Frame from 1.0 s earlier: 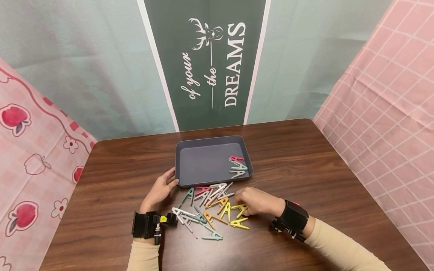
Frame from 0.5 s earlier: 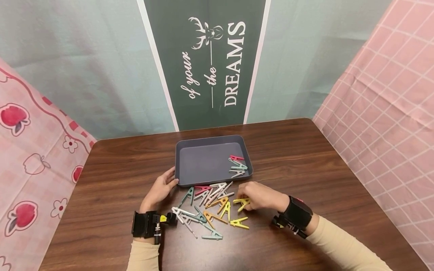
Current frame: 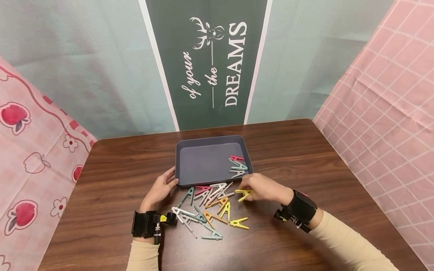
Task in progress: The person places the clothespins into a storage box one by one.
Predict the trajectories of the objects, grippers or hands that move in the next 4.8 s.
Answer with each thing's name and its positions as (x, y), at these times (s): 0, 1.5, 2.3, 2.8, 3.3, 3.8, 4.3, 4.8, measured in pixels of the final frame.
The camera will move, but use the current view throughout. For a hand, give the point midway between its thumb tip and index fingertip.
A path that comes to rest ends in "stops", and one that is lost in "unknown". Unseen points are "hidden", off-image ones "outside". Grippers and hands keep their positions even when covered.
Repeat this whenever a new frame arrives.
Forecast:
yellow clothespin: (243, 194) (237, 168) (237, 159) (238, 154) (235, 151) stops
right hand: (247, 198) (240, 170) (242, 162) (241, 156) stops

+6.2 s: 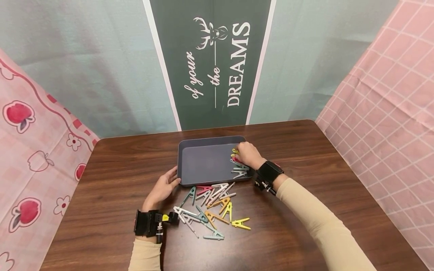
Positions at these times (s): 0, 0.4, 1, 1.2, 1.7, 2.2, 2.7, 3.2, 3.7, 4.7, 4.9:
yellow clothespin: (241, 224) (241, 224) (241, 224) (241, 224) (241, 224) (241, 224) (241, 224) (239, 222) (239, 222) (239, 214) (238, 210)
right hand: (240, 155) (237, 161) (241, 170) (242, 173) (240, 190) (237, 205) (240, 218) (241, 227) (243, 229) (244, 219) (243, 216)

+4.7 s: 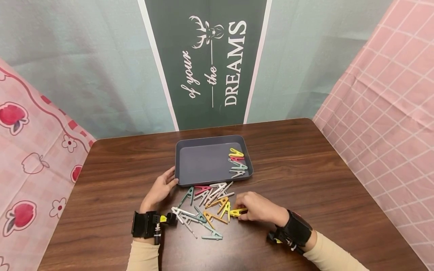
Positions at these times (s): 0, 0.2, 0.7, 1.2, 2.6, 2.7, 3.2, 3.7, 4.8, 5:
yellow clothespin: (237, 213) (237, 209) (236, 201) (237, 195) (237, 176) (236, 174) (237, 166) (235, 158) (232, 149) (232, 148)
right hand: (242, 218) (241, 215) (240, 207) (239, 199) (240, 181) (240, 179) (240, 169) (240, 162) (235, 152) (236, 151)

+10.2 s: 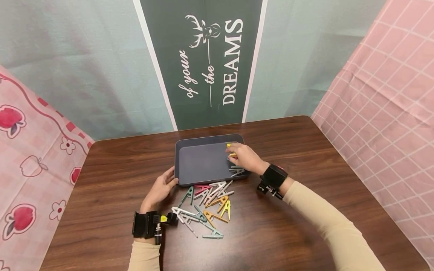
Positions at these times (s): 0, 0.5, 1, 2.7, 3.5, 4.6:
gray clothespin: (225, 192) (225, 192) (225, 192) (224, 193) (226, 194) (224, 172)
right hand: (231, 156) (234, 166) (232, 178) (231, 197) (233, 196) (233, 175)

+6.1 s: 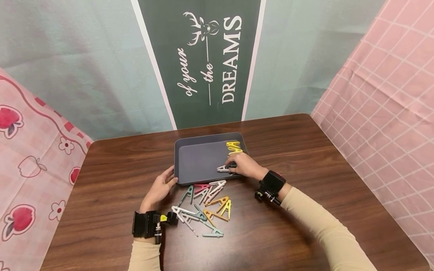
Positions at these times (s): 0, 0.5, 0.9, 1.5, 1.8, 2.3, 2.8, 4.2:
right hand: (231, 169) (233, 170) (233, 169) (228, 173) (227, 179) (230, 194) (232, 205) (232, 214)

